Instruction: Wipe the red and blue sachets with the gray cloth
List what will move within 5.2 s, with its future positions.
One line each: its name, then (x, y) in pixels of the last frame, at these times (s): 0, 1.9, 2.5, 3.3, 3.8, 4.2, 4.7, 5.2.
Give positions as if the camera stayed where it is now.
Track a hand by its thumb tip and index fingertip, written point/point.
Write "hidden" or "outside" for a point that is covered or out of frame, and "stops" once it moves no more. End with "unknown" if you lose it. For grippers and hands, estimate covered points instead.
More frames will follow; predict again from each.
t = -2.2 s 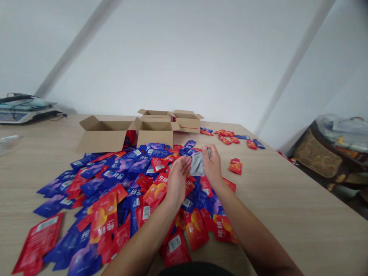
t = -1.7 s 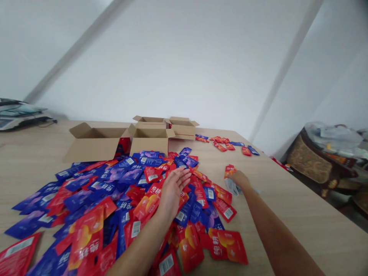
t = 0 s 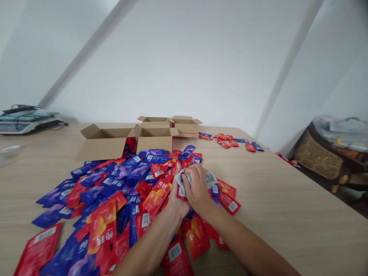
gray cloth: (193, 180) (235, 177) (237, 178) (213, 168) (182, 188) (211, 182) (224, 172) (226, 172)
red sachet: hidden (221, 151) (199, 179) (197, 174) (184, 170) (173, 166) (162, 162) (157, 164)
left hand: (182, 169)/(189, 172) (194, 168)/(193, 163) (198, 176)/(196, 174) (197, 176)/(198, 169) unknown
right hand: (185, 175)/(182, 175) (225, 153)/(225, 154) (231, 176)/(228, 171) (211, 157)/(207, 154) (185, 195)/(174, 182) (217, 174)/(207, 171) (229, 165)/(223, 162) (249, 157)/(251, 153)

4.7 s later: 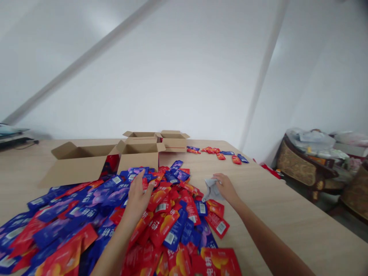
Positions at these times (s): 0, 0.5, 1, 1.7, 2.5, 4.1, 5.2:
gray cloth: (212, 189) (214, 189) (214, 189) (214, 189) (205, 188) (148, 218) hidden
red sachet: (236, 160) (236, 160) (236, 160) (227, 188) (179, 204) hidden hidden
blue sachet: (243, 159) (243, 159) (243, 158) (232, 181) (231, 186) (231, 186) hidden
left hand: (153, 181)/(147, 171) (162, 185)/(156, 174) (161, 188)/(156, 179) (172, 190)/(170, 176) (180, 197)/(185, 193) unknown
right hand: (217, 182)/(210, 179) (237, 172)/(237, 167) (235, 163)/(238, 160) (235, 198)/(232, 190) (211, 196)/(210, 185) (169, 209)/(161, 207) unknown

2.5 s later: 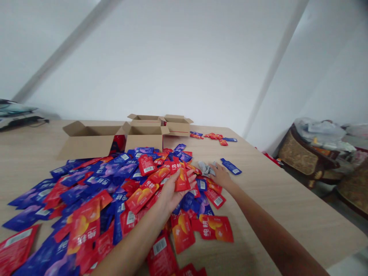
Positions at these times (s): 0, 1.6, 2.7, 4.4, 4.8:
gray cloth: (205, 169) (154, 188) hidden (169, 165) (203, 158)
blue sachet: (231, 166) (231, 166) hidden (171, 186) (151, 156)
right hand: (211, 175)/(210, 166) (172, 182)/(165, 180) unknown

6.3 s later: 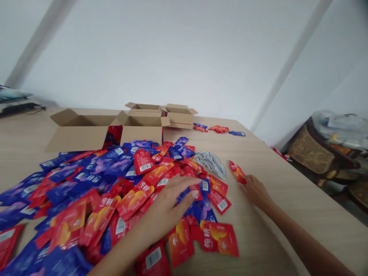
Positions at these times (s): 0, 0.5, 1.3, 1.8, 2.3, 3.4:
gray cloth: (209, 163) (209, 163) (192, 153) (187, 181) (157, 182) (213, 159)
red sachet: (237, 172) (222, 165) (178, 190) (158, 175) (152, 180) hidden
left hand: (196, 193)/(204, 183) (190, 179)/(196, 177) (181, 175)/(182, 168) (161, 165)/(161, 162) (154, 160)/(163, 164) (159, 165)/(158, 154)
right hand: (240, 184)/(242, 179) (226, 164)/(225, 169) (195, 161)/(194, 154) (188, 183)/(183, 175) (165, 194)/(157, 193) (226, 160)/(225, 159)

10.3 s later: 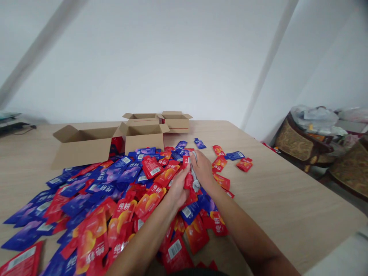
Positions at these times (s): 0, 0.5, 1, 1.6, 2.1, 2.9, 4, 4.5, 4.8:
gray cloth: (195, 176) (197, 174) (233, 171) (228, 163) (207, 176) (200, 160) (211, 167) (217, 169) (203, 164)
red sachet: (187, 172) (187, 170) (165, 166) (168, 170) (168, 170) (168, 170) hidden hidden hidden
red sachet: (219, 163) (219, 163) (217, 166) (214, 149) (210, 153) (197, 165) hidden hidden hidden
blue sachet: (200, 143) (200, 143) (200, 143) (200, 143) (200, 143) (200, 143) (204, 153) (206, 156) (192, 150)
left hand: (188, 163)/(195, 163) (188, 164)/(190, 167) (165, 155)/(162, 156) (196, 162)/(195, 162) (191, 163)/(195, 162) (193, 155)/(191, 153) (177, 154)/(175, 147) (192, 164)/(190, 159) (189, 156)/(188, 155)
right hand: (190, 155)/(189, 154) (194, 154)/(192, 157) (226, 166)/(216, 160) (218, 156)/(218, 152) (189, 164)/(184, 157) (197, 153)/(195, 152) (208, 164)/(205, 158) (211, 161)/(214, 159) (200, 157)/(200, 155)

